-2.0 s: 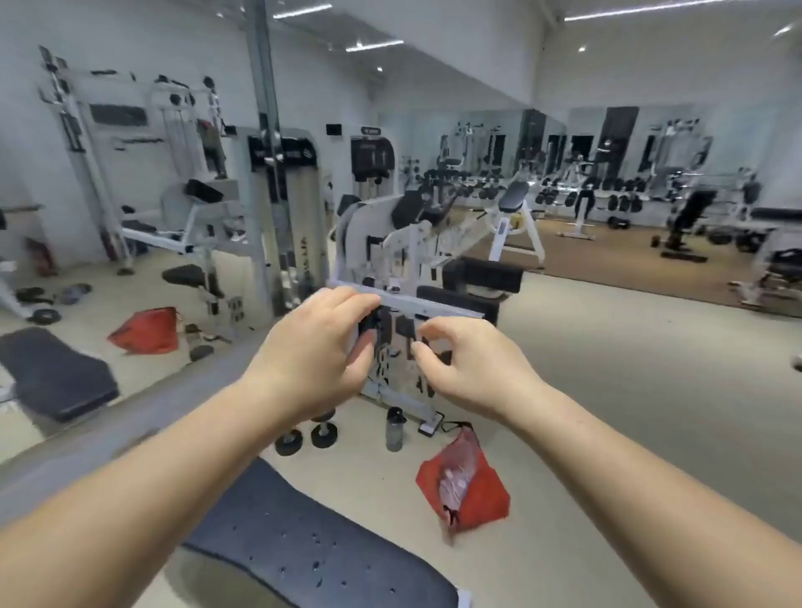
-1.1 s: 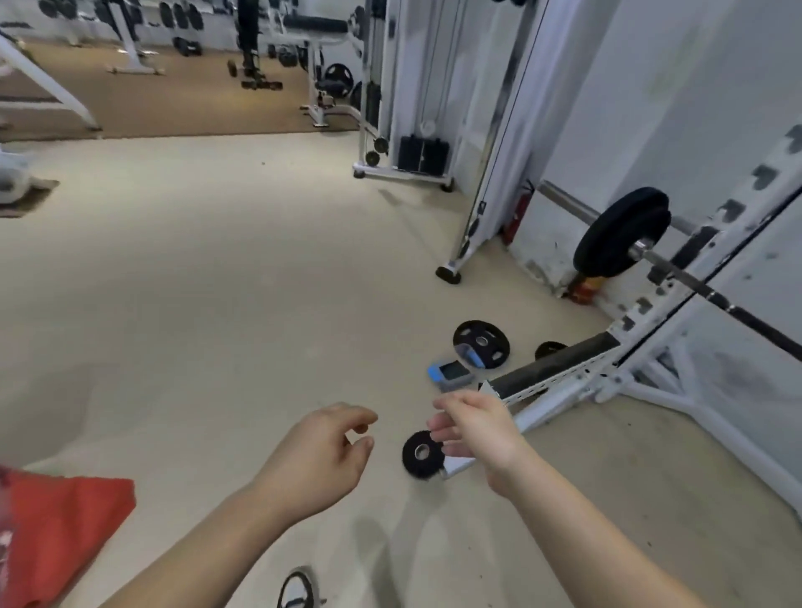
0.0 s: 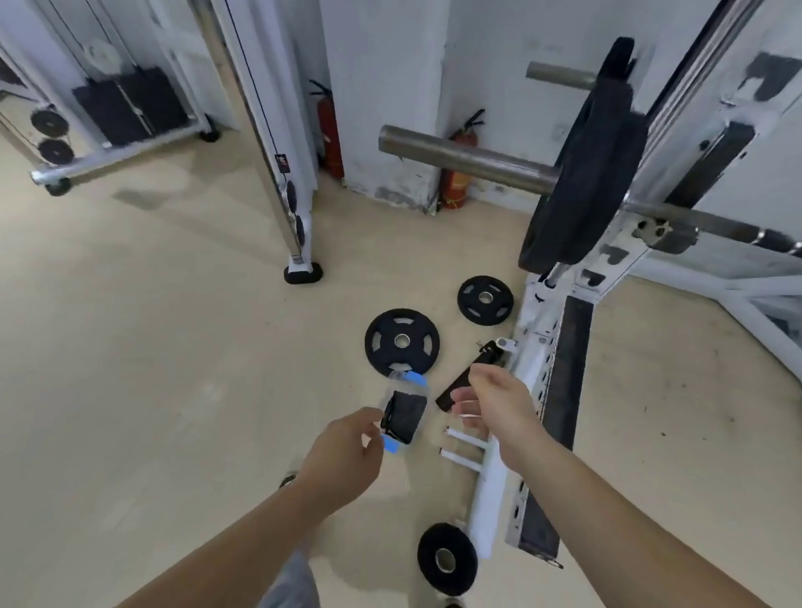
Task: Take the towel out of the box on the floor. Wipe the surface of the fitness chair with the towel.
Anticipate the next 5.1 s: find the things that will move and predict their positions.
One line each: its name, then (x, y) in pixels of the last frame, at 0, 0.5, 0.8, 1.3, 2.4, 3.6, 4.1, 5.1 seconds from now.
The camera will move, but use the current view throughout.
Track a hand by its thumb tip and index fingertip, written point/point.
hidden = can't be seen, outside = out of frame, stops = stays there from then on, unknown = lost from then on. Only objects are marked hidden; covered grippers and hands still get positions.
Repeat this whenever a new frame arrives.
gray towel with black trim: (403, 415) (403, 415) (407, 410) (411, 411) outside hidden hidden hidden
left hand: (373, 438)/(382, 414) (367, 397)/(371, 387) (399, 409)/(397, 408) (411, 418)/(403, 418) outside unknown
right hand: (475, 375)/(465, 374) (416, 389)/(411, 389) (419, 410)/(413, 411) (419, 411)/(418, 406) outside unknown

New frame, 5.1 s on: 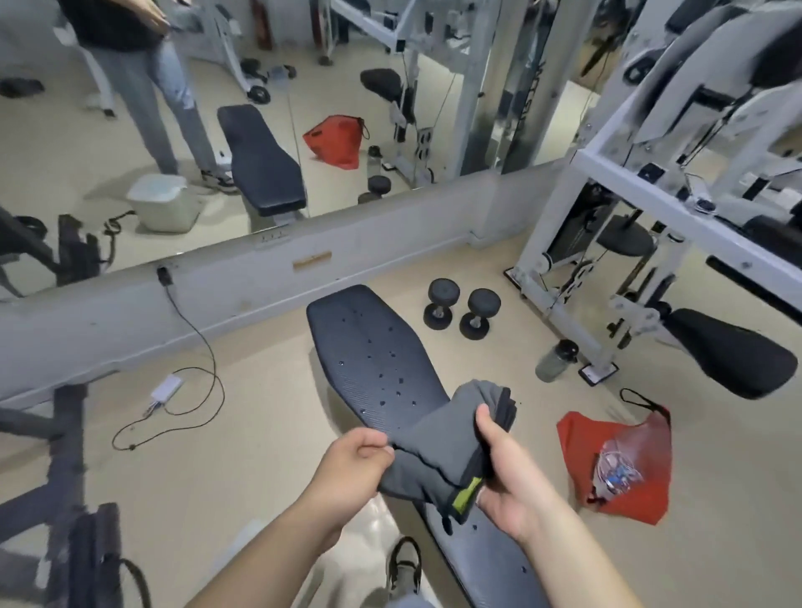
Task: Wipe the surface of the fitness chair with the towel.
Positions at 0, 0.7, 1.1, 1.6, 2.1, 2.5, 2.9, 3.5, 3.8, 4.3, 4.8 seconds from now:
gray towel with black trim: (447, 451) (421, 316) (383, 314) (384, 331) (377, 343) (375, 333) (363, 319) (351, 308) (328, 326) (328, 321) (339, 321)
left hand: (387, 451)/(392, 448) (370, 310)/(372, 310) (327, 286)/(330, 287) (336, 328)/(340, 327) (326, 340)/(328, 342) (319, 336)/(321, 337) (316, 334)/(311, 316) (304, 328)/(310, 315) (296, 329)/(309, 313) (296, 328)/(309, 313) (302, 327)/(311, 318)
right hand: (473, 406)/(453, 413) (434, 289)/(430, 297) (400, 297)/(400, 300) (368, 334)/(377, 336) (361, 347)/(374, 332) (358, 339)/(373, 323) (345, 320)/(356, 307) (330, 310)/(339, 297) (314, 336)/(317, 318) (312, 327)/(318, 311) (322, 325)/(328, 311)

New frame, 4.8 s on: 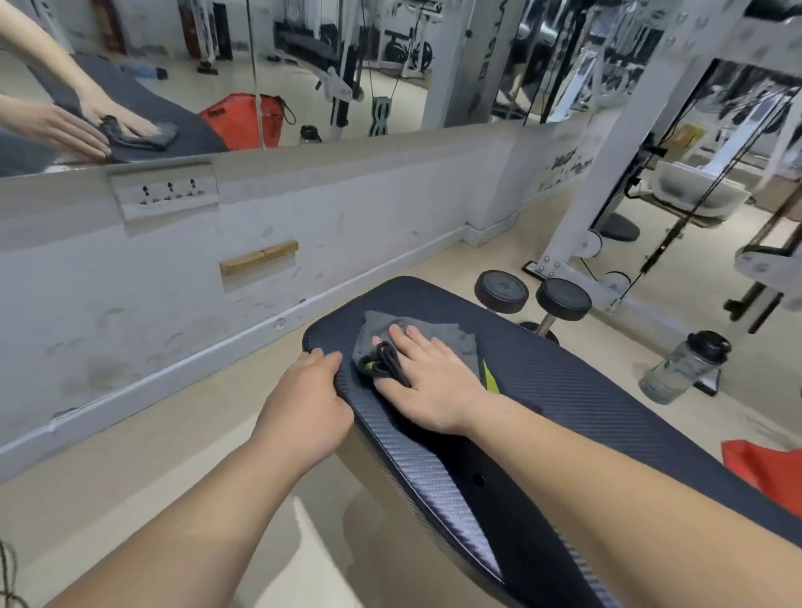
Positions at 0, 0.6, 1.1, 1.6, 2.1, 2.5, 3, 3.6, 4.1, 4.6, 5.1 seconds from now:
gray towel with black trim: (419, 355) (539, 409) (549, 482) (573, 443) (587, 398) (616, 498) (598, 461) (670, 544) outside outside outside
left hand: (326, 391)/(339, 360) (408, 417)/(431, 410) (454, 428)/(465, 420) (473, 428)/(486, 400) (492, 443)/(505, 400) (580, 532)/(642, 462) (636, 529)/(622, 457) outside/(690, 540) outside outside outside
right hand: (377, 375)/(376, 333) (504, 435)/(499, 381) (519, 533)/(494, 454) (523, 467)/(520, 404) (536, 398)/(545, 362) (608, 530)/(585, 502) (797, 588)/(764, 565) outside/(792, 515) outside/(801, 540) outside outside

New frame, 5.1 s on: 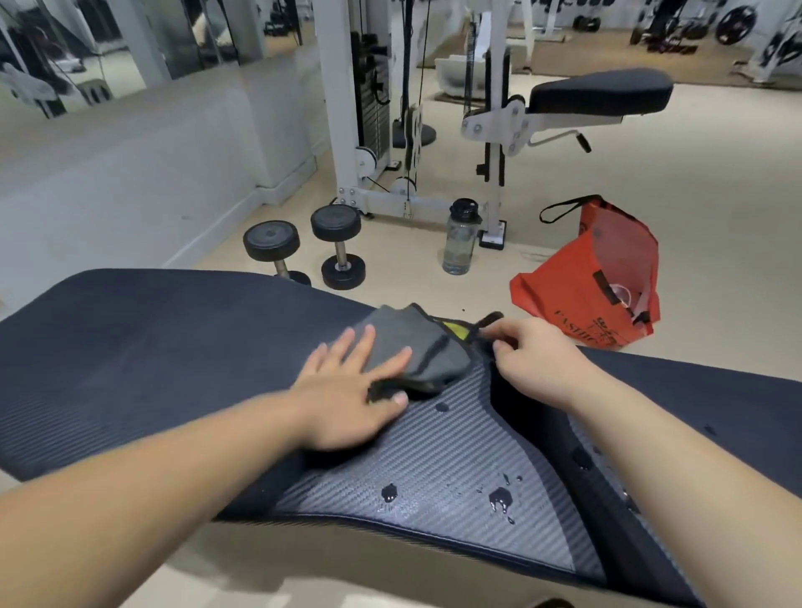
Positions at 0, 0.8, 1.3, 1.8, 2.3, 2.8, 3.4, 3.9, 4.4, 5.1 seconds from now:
gray towel with black trim: (399, 355) (406, 437) (377, 408) (401, 437) (424, 422) (473, 384) (513, 500) (550, 410) (572, 395) (538, 478)
left hand: (404, 388)/(407, 342) (401, 498)/(419, 426) (385, 459)/(389, 391) (308, 414)/(344, 385) (332, 403)/(370, 380) (362, 413)/(398, 373) (484, 401)/(499, 342) (449, 397)/(473, 351) (455, 417)/(476, 383) (510, 403)/(539, 373)
right hand: (503, 342)/(483, 331) (468, 348)/(465, 359) (442, 363)/(442, 364) (355, 474)/(389, 379) (365, 492)/(391, 378) (436, 419)/(451, 356) (490, 574)/(475, 473) (507, 439)/(522, 379) (535, 425)/(548, 369) (533, 544)/(501, 457)

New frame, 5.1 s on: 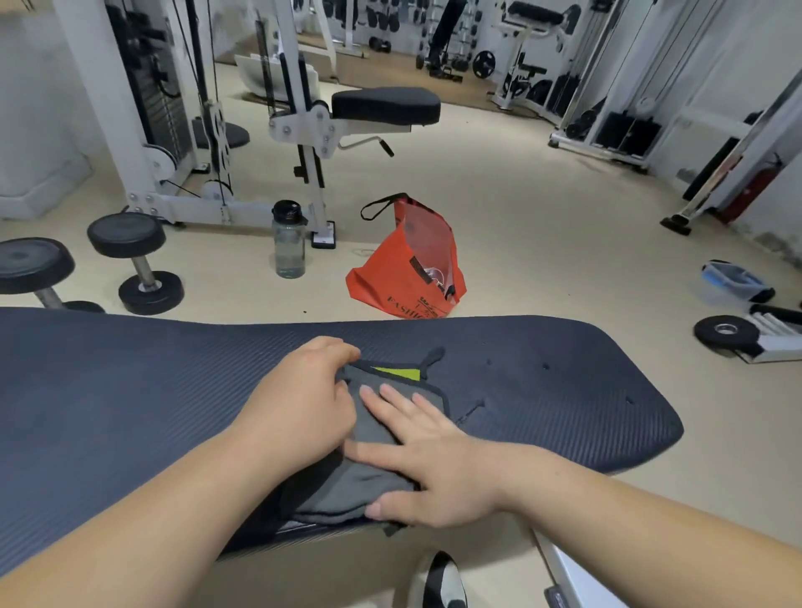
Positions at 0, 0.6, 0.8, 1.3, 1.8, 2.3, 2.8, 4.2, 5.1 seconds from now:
gray towel with black trim: (370, 439) (442, 405) (502, 359) (574, 356) (618, 368) (515, 341) (607, 359) (618, 371) (421, 389)
left hand: (335, 380)/(358, 347) (384, 391)/(403, 360) (407, 391)/(425, 359) (461, 403)/(480, 375) (502, 392)/(522, 371) (476, 366)/(495, 344) (459, 369)/(474, 349) (440, 388)/(463, 367) (426, 329)/(423, 346)
right hand: (373, 497)/(337, 433) (443, 439)/(422, 381) (480, 383)/(484, 343) (549, 365)/(562, 341) (594, 377)/(608, 353) (499, 360)/(496, 324) (579, 356)/(601, 343) (608, 386)/(623, 364) (444, 322)/(414, 344)

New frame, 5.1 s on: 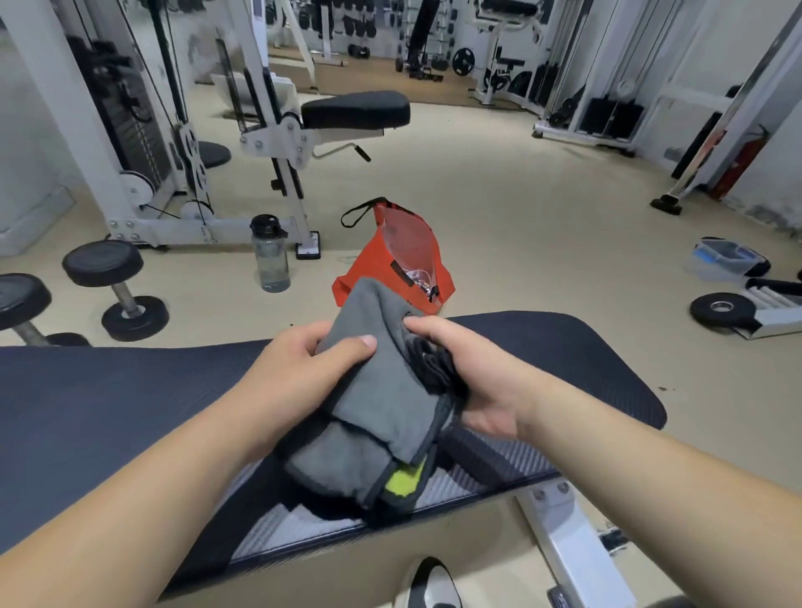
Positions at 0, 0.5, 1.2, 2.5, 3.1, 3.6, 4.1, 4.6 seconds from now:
gray towel with black trim: (376, 401) (367, 420) (484, 362) (557, 381) (418, 362) (316, 406) (349, 374) (326, 354)
left hand: (374, 339)/(375, 357) (398, 412)/(370, 358) (536, 378)/(518, 339) (574, 396)/(580, 365) (442, 374)/(436, 339) (344, 419)/(336, 375) (394, 381)/(382, 343) (351, 364)/(345, 329)
right hand: (396, 329)/(370, 354) (465, 340)/(467, 344) (622, 352)/(622, 367) (621, 340)/(611, 351) (523, 336)/(520, 353) (417, 348)/(416, 356) (444, 340)/(439, 344) (396, 338)/(397, 325)

